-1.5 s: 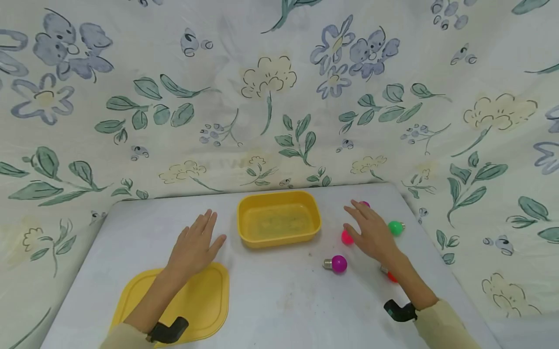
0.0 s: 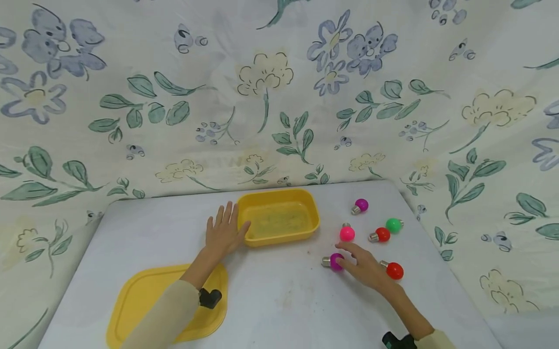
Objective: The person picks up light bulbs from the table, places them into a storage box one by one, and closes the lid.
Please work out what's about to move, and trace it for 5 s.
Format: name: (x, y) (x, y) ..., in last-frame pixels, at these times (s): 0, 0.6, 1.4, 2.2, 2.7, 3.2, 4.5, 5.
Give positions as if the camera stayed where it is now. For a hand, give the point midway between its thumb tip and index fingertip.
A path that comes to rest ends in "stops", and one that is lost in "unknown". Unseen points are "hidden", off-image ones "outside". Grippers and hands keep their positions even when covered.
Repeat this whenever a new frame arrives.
purple light bulb: (335, 262) (337, 261) (323, 237) (295, 220) (280, 219) (270, 223) (267, 227) (267, 228)
right hand: (320, 252) (321, 260) (309, 237) (281, 218) (266, 218) (257, 222) (253, 226) (253, 226)

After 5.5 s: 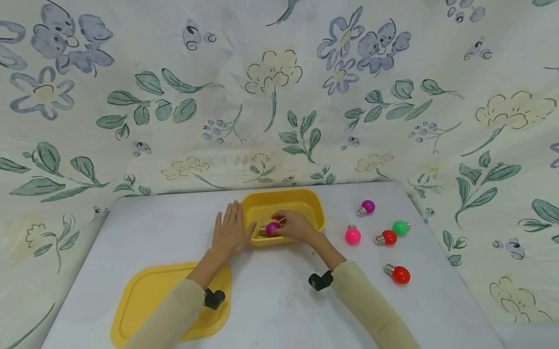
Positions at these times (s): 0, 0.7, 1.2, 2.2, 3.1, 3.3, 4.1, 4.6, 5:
pink light bulb: (353, 236) (353, 236) (353, 236) (353, 235) (346, 223) (337, 220) (297, 215) (286, 218) (284, 223)
right hand: (258, 225) (266, 221) (299, 216) (336, 230) (330, 221) (321, 218) (282, 214) (273, 216) (270, 221)

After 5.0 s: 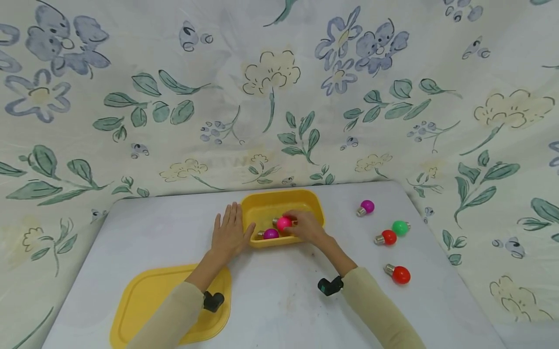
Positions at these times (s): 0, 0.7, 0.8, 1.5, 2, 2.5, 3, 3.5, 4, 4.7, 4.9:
red light bulb: (400, 274) (400, 274) (400, 274) (400, 274) (400, 274) (400, 274) (400, 274) (400, 274) (401, 274) (394, 268) (385, 261)
right hand: (269, 222) (269, 224) (269, 224) (269, 223) (286, 218) (326, 236) (366, 252) (384, 268) (383, 270) (375, 265) (368, 258)

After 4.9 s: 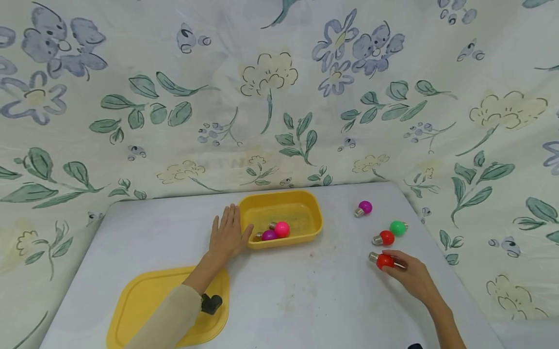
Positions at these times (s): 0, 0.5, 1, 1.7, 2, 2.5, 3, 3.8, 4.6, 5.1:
red light bulb: (383, 261) (356, 244) (331, 222) (297, 208) (282, 209) (271, 211) (266, 215) (263, 219) stops
right hand: (366, 259) (341, 243) (316, 220) (282, 207) (268, 207) (257, 209) (253, 213) (249, 217) (251, 215) (263, 211)

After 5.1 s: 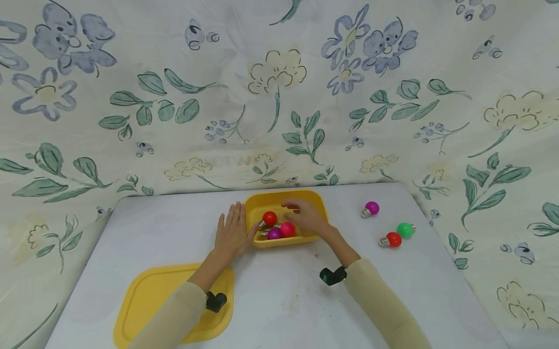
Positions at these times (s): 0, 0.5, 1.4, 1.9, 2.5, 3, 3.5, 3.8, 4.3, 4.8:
red light bulb: (393, 239) (393, 239) (393, 239) (393, 239) (392, 239) (391, 239) (389, 241) (384, 238) (366, 231) (349, 222)
right hand: (269, 210) (296, 212) (357, 233) (380, 239) (381, 235) (376, 238) (373, 240) (367, 237) (350, 229) (333, 221)

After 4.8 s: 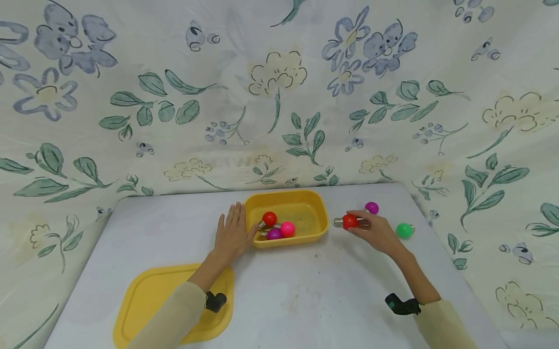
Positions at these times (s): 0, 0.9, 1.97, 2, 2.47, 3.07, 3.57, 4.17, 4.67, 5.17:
red light bulb: (348, 222) (323, 216) (302, 217) (302, 217) (302, 220) stops
right hand: (333, 221) (307, 215) (286, 216) (286, 216) (286, 219) (287, 220) (286, 219) (300, 211) (335, 214) (365, 219)

